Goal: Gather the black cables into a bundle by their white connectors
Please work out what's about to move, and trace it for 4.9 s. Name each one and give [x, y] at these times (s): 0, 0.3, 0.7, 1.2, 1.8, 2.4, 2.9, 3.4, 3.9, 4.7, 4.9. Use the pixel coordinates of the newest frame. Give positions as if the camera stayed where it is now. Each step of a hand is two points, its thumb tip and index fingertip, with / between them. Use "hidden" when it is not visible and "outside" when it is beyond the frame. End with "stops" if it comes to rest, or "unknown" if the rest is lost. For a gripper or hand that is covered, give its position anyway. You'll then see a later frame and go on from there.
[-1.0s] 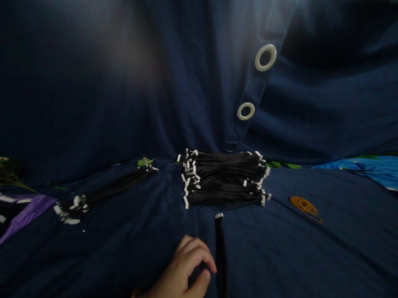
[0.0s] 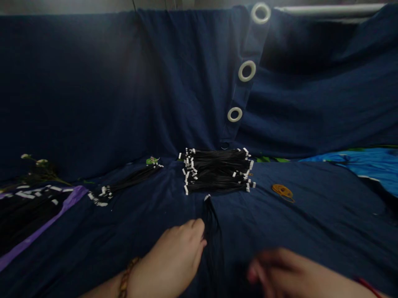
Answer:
black cable bundle with white connectors: [211, 236] [215, 172] [245, 169] [213, 194] [266, 165] [232, 162] [221, 180] [181, 162] [177, 161] [159, 147] [164, 147]
left hand: [198, 239]/[203, 242] [236, 222]/[228, 216] [201, 143]/[190, 140] [216, 151]/[213, 150] [226, 196]/[229, 194] [225, 166]/[219, 170] [218, 159]/[212, 172] [157, 132]/[160, 135] [134, 133]/[135, 134] [97, 130]/[100, 133] [107, 127]/[110, 131]

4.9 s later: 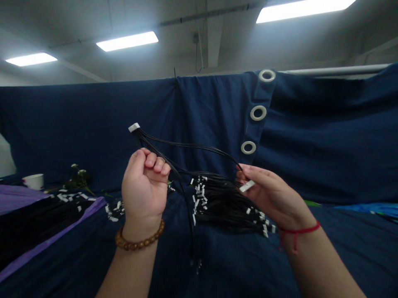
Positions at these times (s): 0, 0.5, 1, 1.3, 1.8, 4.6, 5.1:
black cable bundle with white connectors: [180, 170] [232, 222] [243, 223] [241, 224] [233, 224] [199, 200] [233, 221]
left hand: [145, 151]/[147, 154] [232, 194]/[231, 205] [224, 196]/[238, 198] [228, 195]/[229, 196] [233, 189]/[230, 183] [196, 167]/[196, 173] [229, 195]/[236, 198]
right hand: [242, 172]/[236, 170] [235, 199]/[235, 195] [230, 189]/[239, 185] [228, 187]/[235, 185] [222, 200]/[227, 199] [247, 195]/[247, 182] [242, 186]/[241, 179]

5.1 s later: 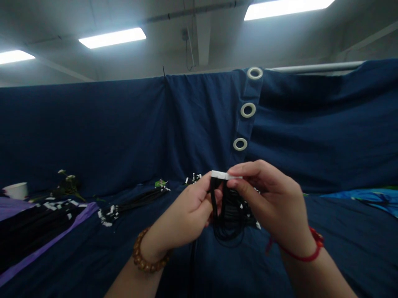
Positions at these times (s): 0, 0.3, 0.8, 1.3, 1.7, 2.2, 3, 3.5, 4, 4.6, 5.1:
black cable bundle with white connectors: [223, 217] [231, 223] [221, 240] [214, 288] [221, 269] [212, 287] [210, 296] [209, 292] [211, 294] [211, 264] [211, 267]
left hand: [218, 192]/[226, 194] [226, 193]/[231, 195] [241, 273]/outside outside outside/[231, 297] [209, 262]/[206, 237] [203, 239]/[198, 251] unknown
right hand: [230, 183]/[229, 177] [228, 185]/[231, 178] [215, 191]/[220, 191] [205, 230]/[206, 235] [205, 231]/[206, 234] [203, 238]/[206, 241] [201, 245]/[205, 247] [203, 239]/[207, 242] [204, 240]/[207, 240] [205, 232]/[207, 233] [207, 235]/[209, 237]

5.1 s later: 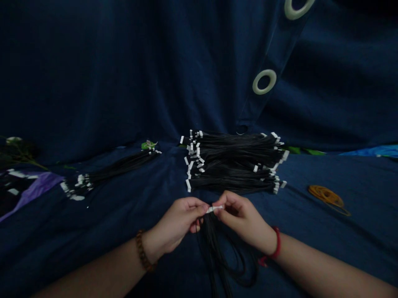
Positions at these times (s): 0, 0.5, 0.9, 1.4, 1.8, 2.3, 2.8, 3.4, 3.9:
black cable bundle with white connectors: [221, 250] [220, 258] [217, 256] [220, 251] [217, 253] [216, 251] [216, 252] [218, 252] [213, 246]
left hand: [210, 205]/[209, 212] [213, 210]/[212, 216] [216, 212]/[216, 221] [212, 226]/[217, 220] [212, 213]/[219, 219] [211, 214]/[214, 210] [211, 211]/[215, 211] [207, 211]/[211, 211] [210, 217]/[209, 213]
right hand: [214, 211]/[215, 212] [220, 231]/[209, 213] [209, 226]/[214, 219] [212, 212]/[220, 214] [210, 213]/[220, 215] [216, 210]/[222, 214] [214, 214]/[220, 219] [214, 211]/[219, 215] [210, 220]/[216, 222]

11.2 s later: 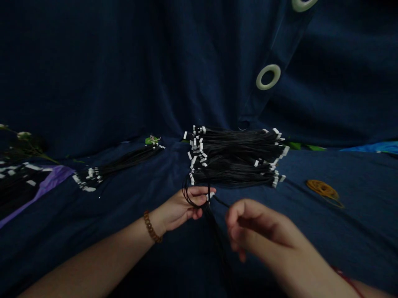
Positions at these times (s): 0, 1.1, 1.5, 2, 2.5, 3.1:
black cable bundle with white connectors: [213, 222] [211, 220] [215, 225] [218, 229] [215, 227] [215, 226]
left hand: [210, 198]/[215, 191] [212, 203]/[218, 195] [215, 202]/[219, 195] [218, 202]/[220, 195] [216, 201]/[218, 194] [215, 200]/[218, 193]
right hand: [231, 234]/[227, 235] [217, 221]/[216, 236] [221, 220]/[218, 230] [221, 217]/[222, 222] [221, 220]/[211, 227] [218, 218]/[213, 226]

